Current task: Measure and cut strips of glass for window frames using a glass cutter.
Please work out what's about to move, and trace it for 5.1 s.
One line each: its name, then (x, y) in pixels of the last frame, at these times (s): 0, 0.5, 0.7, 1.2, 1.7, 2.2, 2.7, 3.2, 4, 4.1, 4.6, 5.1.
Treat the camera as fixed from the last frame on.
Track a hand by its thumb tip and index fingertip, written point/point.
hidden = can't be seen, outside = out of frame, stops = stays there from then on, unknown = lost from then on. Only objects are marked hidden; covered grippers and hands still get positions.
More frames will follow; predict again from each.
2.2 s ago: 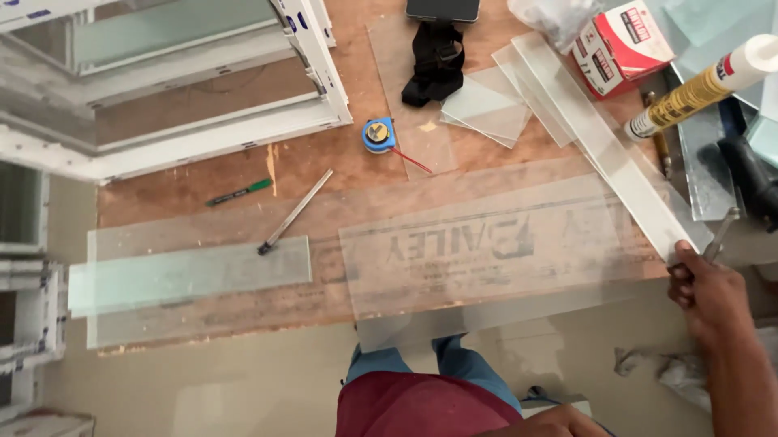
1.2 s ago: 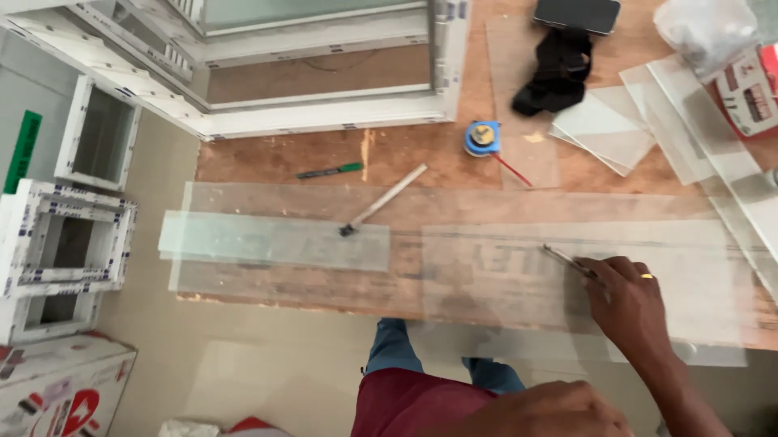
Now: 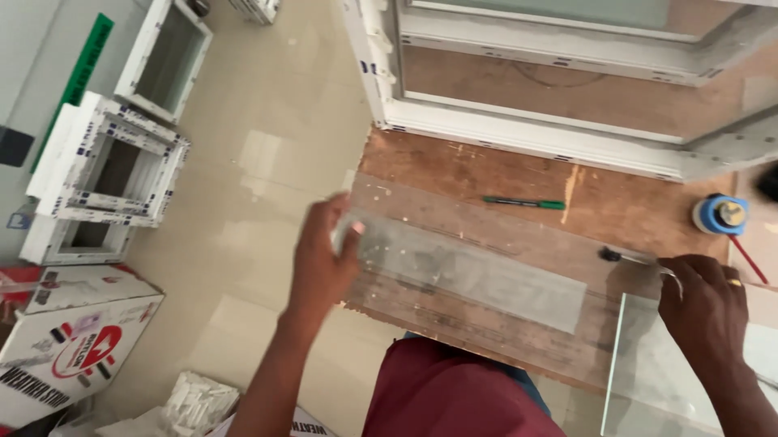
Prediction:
frosted glass strip: (456, 269) (434, 261) (438, 263) (428, 262) (404, 229) (417, 251) (445, 249) (431, 236) (493, 232) (537, 197) (570, 148) (525, 119)
frosted glass strip: (456, 269) (435, 262) (438, 263) (429, 262) (407, 230) (421, 252) (449, 252) (434, 239) (456, 262) (456, 260) (455, 261) (441, 261)
left hand: (362, 227)/(353, 201) (327, 220)/(312, 208) (327, 219)/(313, 209) (311, 204)/(309, 208) (277, 194)/(301, 172) (322, 202)/(362, 177) (376, 229)/(397, 186) (435, 239)/(418, 209) (428, 228)/(421, 220) (423, 227)/(419, 221) stops
right hand: (667, 278)/(663, 266) (527, 322)/(543, 259) (530, 322)/(545, 263) (490, 319)/(511, 244) (466, 300)/(478, 230) (462, 315)/(473, 242) (469, 315)/(477, 245) (464, 283)/(464, 250) (521, 250)/(517, 241) (554, 222)/(553, 207) (573, 146)/(579, 142) (555, 127)/(556, 123)

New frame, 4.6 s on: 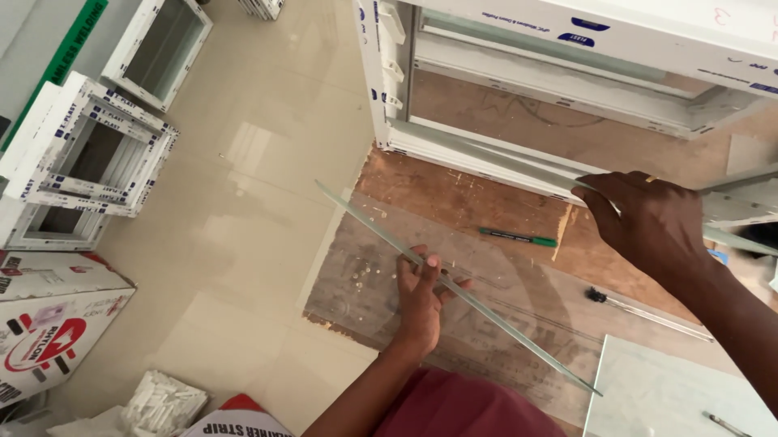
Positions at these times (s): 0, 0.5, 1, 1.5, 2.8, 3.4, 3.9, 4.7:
frosted glass strip: (577, 188) (545, 158) (549, 164) (536, 159) (574, 182) stops
frosted glass strip: (457, 289) (448, 289) (431, 282) (431, 285) (566, 206) (581, 168) (577, 159) (553, 159)
left hand: (433, 258)/(425, 248) (430, 259)/(424, 249) (420, 258)/(419, 248) (417, 261)/(414, 251) (542, 197)/(503, 166) (542, 147)/(518, 148) (525, 142)/(481, 127) (508, 136)/(464, 123)
right hand: (585, 189)/(590, 185) (569, 170)/(569, 166) (565, 172)/(567, 166) (561, 166)/(562, 161) (609, 235)/(612, 222) (638, 193)/(654, 184) (622, 183)/(629, 176) (609, 169)/(615, 167)

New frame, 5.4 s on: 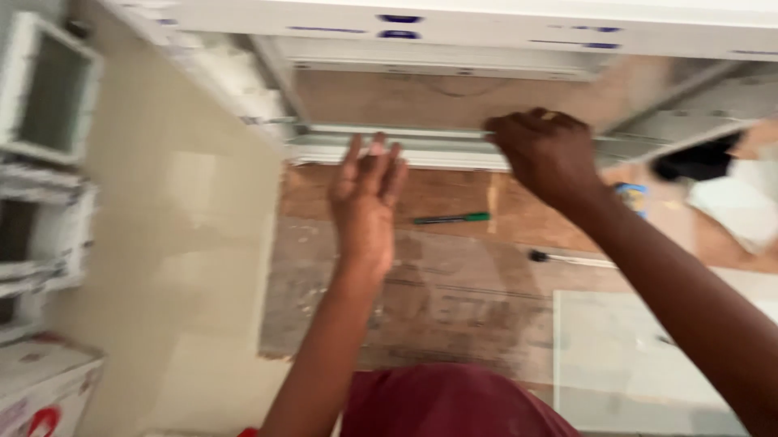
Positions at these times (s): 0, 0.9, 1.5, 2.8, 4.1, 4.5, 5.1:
metal glass cutter: (665, 340) (665, 340) (665, 340) (744, 371) outside stops
frosted glass strip: (456, 132) (749, 173) stops
wide glass sheet: (663, 358) (663, 358) (663, 358) (737, 382) (628, 326) (604, 340) (600, 328)
left hand: (378, 152)/(362, 134) (409, 180)/(390, 152) (510, 280)/(500, 260) (570, 403)/(557, 396) (521, 366)/(509, 367) (496, 368)/(486, 371) (502, 378)/(461, 380)
right hand: (495, 133)/(495, 129) (524, 153)/(523, 128) (710, 349)/(713, 332) (670, 350)/(677, 323) outside unknown

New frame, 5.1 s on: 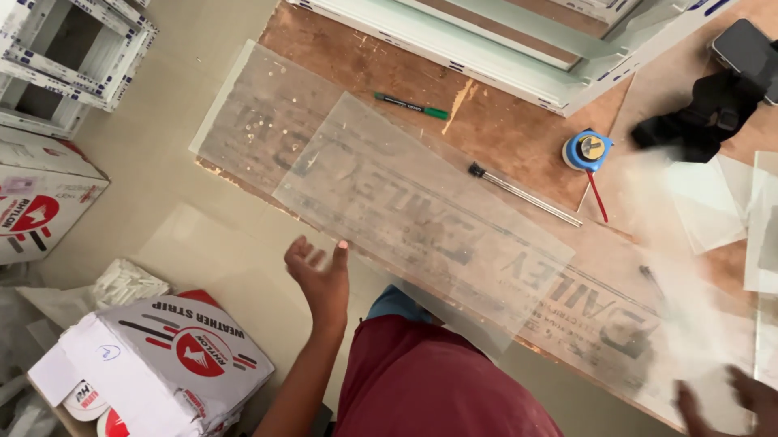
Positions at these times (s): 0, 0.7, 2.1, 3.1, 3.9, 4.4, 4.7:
long frosted glass strip: hidden (424, 241) (431, 219) (431, 217) (430, 215) (433, 213) (438, 214)
left hand: (346, 247)/(314, 240) (447, 239)/(377, 184) (453, 243)/(373, 181) (450, 244)/(368, 183) (449, 242)/(370, 181) (452, 241)/(372, 181) (445, 248)/(423, 181)

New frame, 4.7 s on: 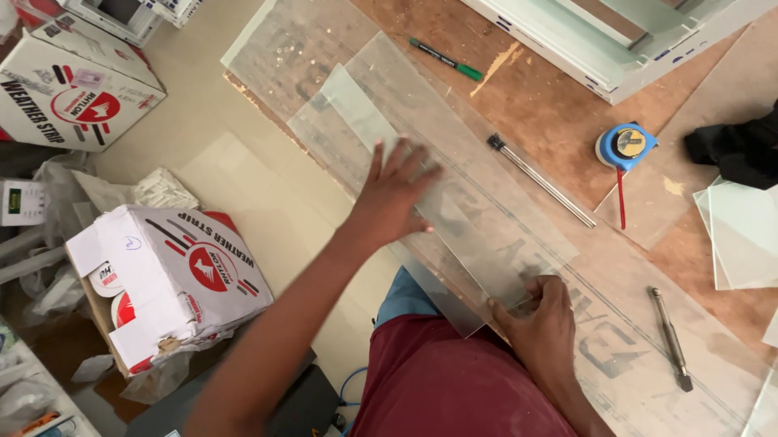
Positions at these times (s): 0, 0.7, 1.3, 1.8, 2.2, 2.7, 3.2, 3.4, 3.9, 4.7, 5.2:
long frosted glass strip: (432, 191) (488, 154) (409, 183) (424, 189) (431, 194) (435, 193) (426, 188) stops
left hand: (434, 228)/(429, 155) (383, 172)/(377, 161) (406, 181)/(400, 185) (419, 190)/(412, 189) (431, 199)/(380, 163) (438, 220)/(392, 131) stops
right hand: (494, 304)/(532, 287) (584, 313)/(607, 306) (544, 301)/(535, 299) (522, 305)/(532, 297) (522, 302)/(534, 294) (524, 298)/(533, 289) (522, 294)/(543, 283) (522, 292)/(546, 282) (524, 289)/(542, 283) stops

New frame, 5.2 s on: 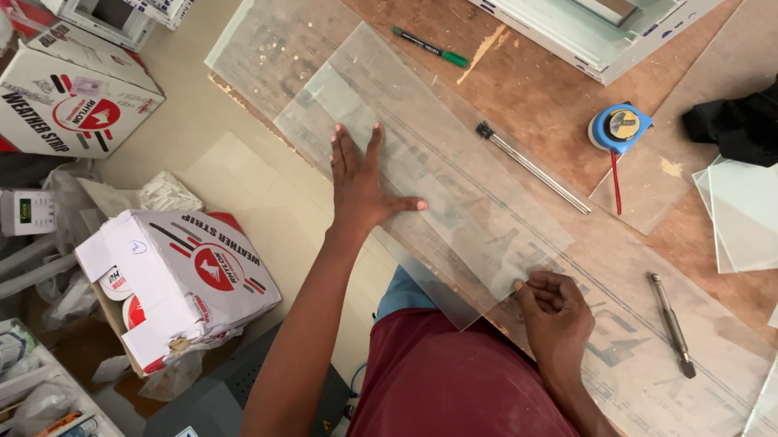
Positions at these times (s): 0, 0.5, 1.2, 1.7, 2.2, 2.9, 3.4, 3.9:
thin rod with black swab tip: (534, 168) (534, 168) (534, 168) (525, 166) (425, 155) (343, 94) (371, 124) (527, 267)
long frosted glass strip: (419, 183) (419, 185) (419, 185) (424, 189) (406, 185) (397, 181) stops
left hand: (428, 212)/(374, 124) (429, 213)/(375, 127) (430, 213)/(373, 128) (430, 215)/(369, 133) (421, 212)/(357, 134) (418, 210)/(355, 133) (416, 210)/(355, 132) (414, 204)/(353, 127)
right hand: (519, 284)/(534, 276) (520, 285)/(535, 277) (526, 282)/(544, 272) (533, 183)/(541, 172) (440, 168)/(427, 156) (359, 107)/(347, 99) (395, 142)/(380, 130) (553, 297)/(531, 274)

